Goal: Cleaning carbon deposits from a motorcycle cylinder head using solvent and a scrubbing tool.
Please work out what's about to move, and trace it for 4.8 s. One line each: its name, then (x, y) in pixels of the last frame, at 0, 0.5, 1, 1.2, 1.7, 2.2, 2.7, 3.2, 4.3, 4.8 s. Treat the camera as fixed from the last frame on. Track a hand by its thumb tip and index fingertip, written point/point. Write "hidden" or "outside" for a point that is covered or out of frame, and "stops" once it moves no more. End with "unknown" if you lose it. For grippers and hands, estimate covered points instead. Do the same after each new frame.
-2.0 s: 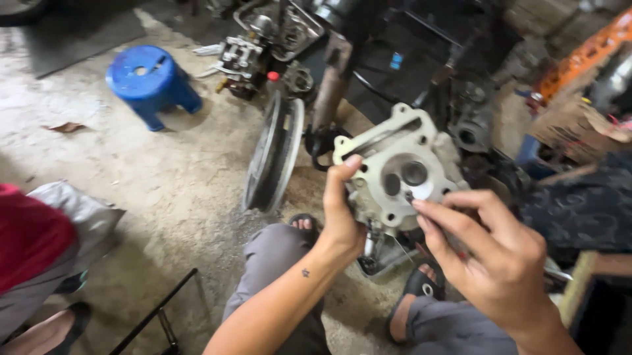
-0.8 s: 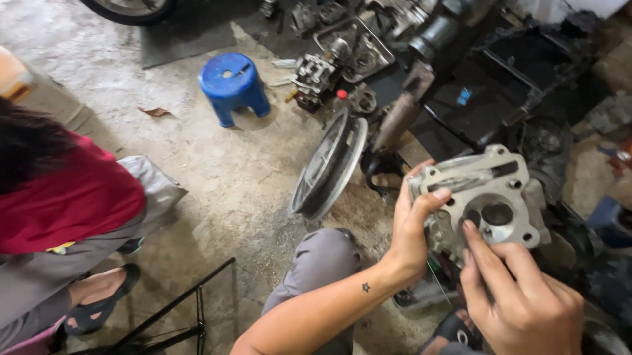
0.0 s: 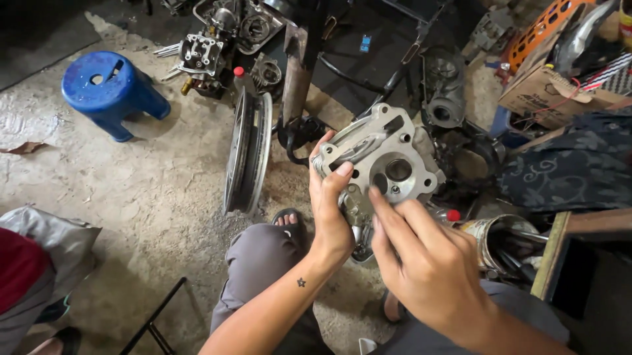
silver motorcycle cylinder head: (383, 166) (376, 162) (380, 163) (378, 162) (369, 163) (376, 165) stops
folded dark brown sandpaper: hidden hidden hidden hidden hidden hidden hidden hidden (434, 185) (430, 199)
left hand: (343, 173)/(336, 133) (341, 176)/(328, 133) (353, 177)/(327, 130) (349, 177)/(328, 132) (323, 161)/(344, 157) (334, 169)/(336, 136) (333, 168)/(338, 141) (325, 164)/(340, 148) (352, 177)/(319, 129) (365, 182)/(328, 131)
right hand: (385, 221)/(371, 190) (384, 212)/(372, 183) (388, 211)/(378, 185) (387, 206)/(377, 179) (418, 204)/(403, 185) (397, 211)/(378, 192) (400, 213)/(381, 196) (440, 186)/(427, 170) (410, 189)/(409, 180) (411, 198)/(409, 187)

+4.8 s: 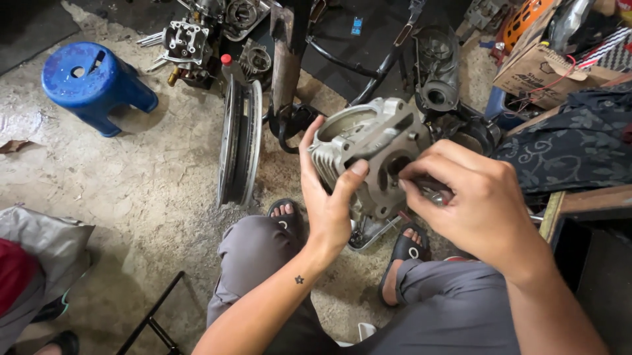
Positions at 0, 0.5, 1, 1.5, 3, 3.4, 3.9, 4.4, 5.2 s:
silver motorcycle cylinder head: (370, 153) (369, 151) (368, 151) (368, 152) (362, 149) (361, 148) (362, 150) (361, 149) (353, 143)
folded dark brown sandpaper: (429, 187) (428, 191) (427, 193) (430, 194) (433, 185) (418, 204) (399, 229) (399, 223) (392, 226)
left hand: (361, 171)/(321, 117) (351, 165)/(317, 116) (350, 164)/(317, 116) (347, 165)/(316, 116) (321, 155)/(316, 116) (318, 153)/(319, 116) (327, 161)/(315, 112) (325, 160)/(313, 113) (333, 160)/(300, 109)
right hand: (409, 186)/(407, 176) (412, 186)/(407, 173) (412, 186)/(405, 173) (412, 189)/(405, 179) (421, 192)/(410, 172) (397, 204)/(384, 184) (394, 219)/(377, 193) (386, 202)/(379, 186) (381, 196)/(376, 181)

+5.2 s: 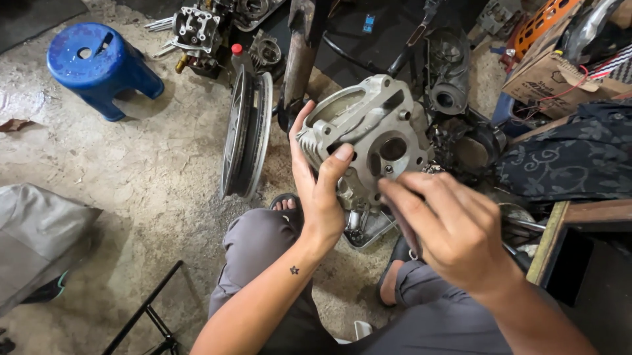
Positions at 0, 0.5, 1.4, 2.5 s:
folded dark brown sandpaper: (403, 225) (402, 225) (419, 215) (435, 210)
right hand: (393, 194)/(389, 178) (388, 194)/(385, 179) (404, 195)/(397, 178) (415, 190)/(409, 170)

